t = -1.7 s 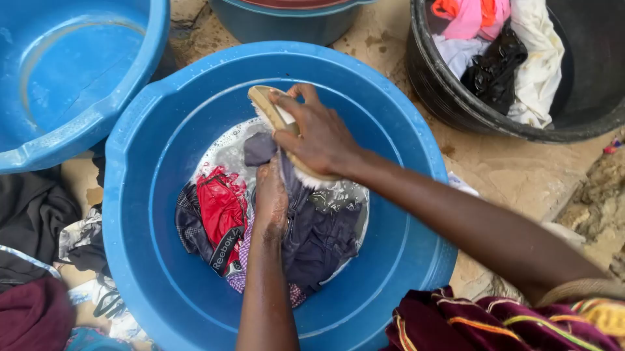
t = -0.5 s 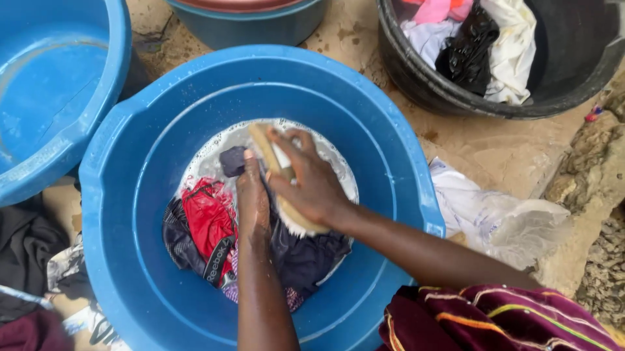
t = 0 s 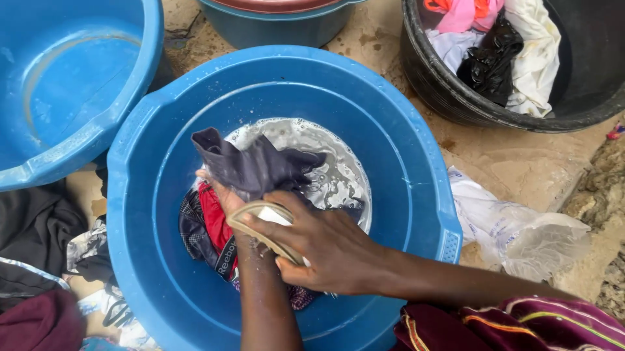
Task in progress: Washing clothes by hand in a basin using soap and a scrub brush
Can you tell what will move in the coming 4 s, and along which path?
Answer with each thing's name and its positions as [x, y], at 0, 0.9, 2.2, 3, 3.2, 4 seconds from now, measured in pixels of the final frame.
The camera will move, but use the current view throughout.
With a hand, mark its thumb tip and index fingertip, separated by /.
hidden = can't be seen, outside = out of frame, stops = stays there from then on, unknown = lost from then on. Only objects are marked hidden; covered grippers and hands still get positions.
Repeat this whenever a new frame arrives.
tan scrub brush with white bristles: [283, 237] [309, 142] [336, 162] [332, 167] [312, 231] [338, 139]
dark grey-purple garment: [264, 171] [310, 216] [290, 200] [303, 224] [291, 176] [281, 201]
left hand: [239, 162]/[252, 158] [279, 149]/[296, 150] [237, 149]/[259, 133] [259, 155]/[284, 177] [255, 158]/[267, 178] [213, 156]/[221, 140]
right hand: [280, 257]/[246, 217] [290, 127]/[278, 89] [337, 158]/[321, 117] [325, 157]/[308, 125] [304, 236]/[289, 179] [317, 150]/[328, 76]

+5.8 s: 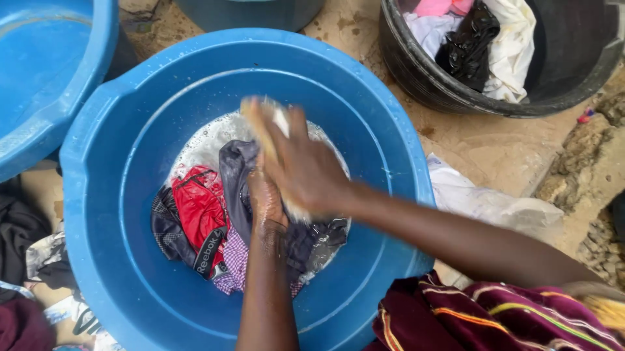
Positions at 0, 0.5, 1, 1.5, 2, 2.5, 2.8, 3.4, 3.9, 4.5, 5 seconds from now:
tan scrub brush with white bristles: [276, 156] [268, 113] [248, 118] [245, 177] [257, 228] [260, 203] [255, 166] [310, 158] [262, 167] [248, 157] [264, 203]
dark grey-purple garment: [283, 214] [295, 205] [298, 212] [290, 244] [276, 183] [274, 168] [290, 241] [281, 200] [295, 235] [294, 239] [275, 168]
left hand: [256, 163]/[273, 156] [268, 180]/[284, 165] [262, 169]/[279, 157] [253, 156]/[270, 146] [243, 158]/[259, 151] [232, 151]/[247, 151] [256, 159]/[272, 158] [205, 163]/[221, 153] [253, 157]/[270, 148] [246, 168]/[267, 159] [256, 148]/[272, 159]
right hand: [261, 159]/[254, 107] [250, 121]/[236, 65] [239, 129]/[224, 75] [236, 186]/[213, 136] [260, 249]/[219, 215] [253, 223]/[231, 174] [243, 170]/[220, 120] [295, 164]/[290, 124] [245, 172]/[231, 120] [230, 166]/[215, 110] [249, 222]/[227, 178]

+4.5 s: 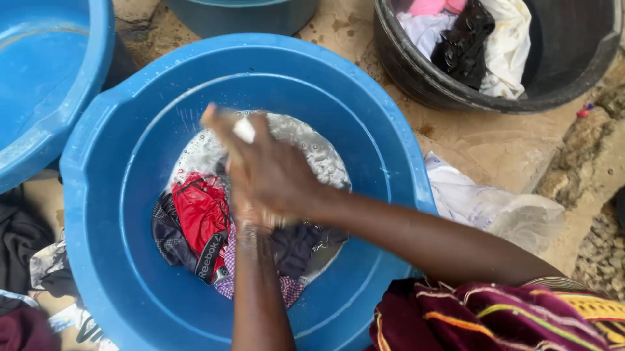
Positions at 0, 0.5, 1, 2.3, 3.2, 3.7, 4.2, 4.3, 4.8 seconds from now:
tan scrub brush with white bristles: [244, 156] [260, 201] [288, 216] [326, 153] stops
dark grey-purple garment: [295, 239] [274, 169] [268, 170] [277, 196] [264, 126] [256, 206] [271, 212] [277, 214] [286, 218]
left hand: [246, 169]/[267, 161] [255, 150]/[271, 160] [246, 141]/[259, 153] [230, 149]/[252, 153] [246, 171]/[224, 159] [173, 162]/[230, 160] [249, 177]/[242, 174] [245, 177]/[234, 174] [240, 172]/[197, 163]
right hand: [229, 167]/[213, 112] [248, 221]/[226, 179] [268, 228]/[241, 183] [287, 187]/[276, 132] [320, 58]/[290, 47] [282, 263]/[245, 272] [337, 230]/[296, 192] [324, 175]/[303, 147] [278, 172]/[282, 160]

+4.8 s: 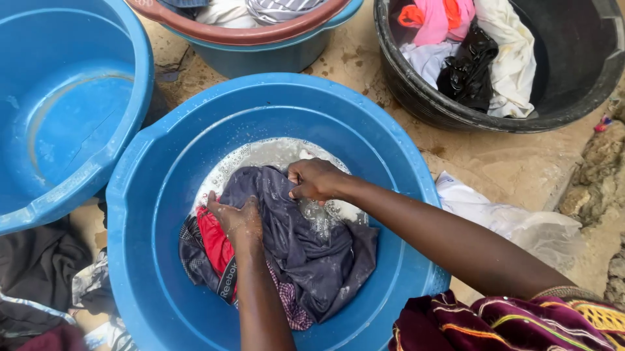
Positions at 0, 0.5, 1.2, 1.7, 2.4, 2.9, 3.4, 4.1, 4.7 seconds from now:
tan scrub brush with white bristles: [337, 200] [337, 200] [337, 200] [316, 184] [303, 181] [304, 185] [248, 204] [256, 124] [279, 128]
dark grey-purple garment: [298, 239] [305, 241] [293, 236] [303, 238] [298, 238] [297, 236] [312, 266] [316, 241] [318, 238]
left hand: [253, 196]/[215, 189] [258, 175]/[259, 176] [210, 176]/[244, 165] [235, 180]/[248, 173] [251, 184]/[239, 178] [213, 202]/[232, 189] [250, 177]/[271, 177] [267, 168]/[291, 165] [242, 176]/[259, 166]
right hand: [289, 195]/[293, 184] [233, 196]/[238, 185] [283, 169]/[287, 169] [306, 199]/[307, 161] [305, 199]/[310, 184] [293, 193]/[306, 171] [245, 193]/[226, 160] [248, 135]/[232, 93] [260, 108]/[255, 66]

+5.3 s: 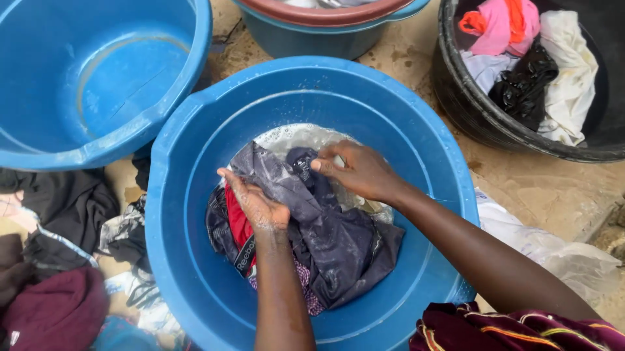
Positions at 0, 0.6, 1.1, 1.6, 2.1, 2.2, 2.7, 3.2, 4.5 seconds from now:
tan scrub brush with white bristles: [363, 202] [363, 202] [363, 202] [343, 169] [333, 164] [338, 163] [299, 208] [304, 221] [340, 151]
dark grey-purple garment: [322, 224] [331, 228] [320, 243] [319, 224] [321, 224] [322, 223] [316, 187] [314, 190] [327, 228]
small piece of white soap: [338, 162] [338, 175] hidden hidden hidden hidden hidden hidden hidden
left hand: [216, 170]/[241, 173] [289, 159]/[288, 162] [264, 162]/[284, 159] [256, 166]/[274, 160] [265, 168]/[274, 165] [264, 167]/[276, 163] [270, 159]/[283, 157] [281, 172]/[292, 173] [287, 157]/[300, 168]
right hand: [314, 169]/[323, 153] [318, 181]/[321, 174] [285, 227]/[293, 223] [334, 198]/[348, 156] [337, 180]/[331, 145] [341, 189]/[336, 147] [299, 228]/[279, 190] [311, 238]/[286, 194] [318, 214]/[311, 155]

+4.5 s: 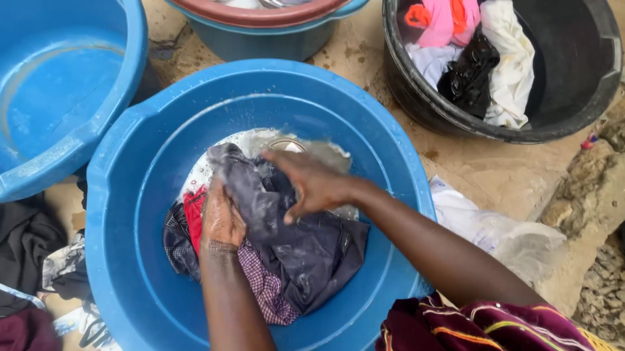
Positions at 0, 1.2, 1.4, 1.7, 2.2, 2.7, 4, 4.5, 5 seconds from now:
tan scrub brush with white bristles: [291, 149] [291, 149] [291, 149] [293, 154] [295, 160] [323, 158] [255, 215] [285, 241] [281, 237]
dark grey-purple garment: [288, 229] [290, 160] [272, 170] [277, 185] [274, 194] [279, 191] [304, 186] [298, 183] [298, 181]
left hand: [238, 160]/[255, 170] [267, 196]/[265, 171] [214, 154]/[230, 163] [219, 176]/[234, 184] [207, 175]/[221, 168] [227, 175]/[229, 166] [250, 182]/[264, 173] [253, 177]/[259, 172] [236, 170]/[252, 172]
right hand: [273, 218]/[263, 156] [325, 115]/[295, 105] [283, 118]/[275, 103] [310, 160]/[306, 156] [304, 182]/[290, 152] [297, 149]/[300, 123] [242, 222]/[220, 181] [257, 235]/[241, 188] [257, 226]/[240, 179]

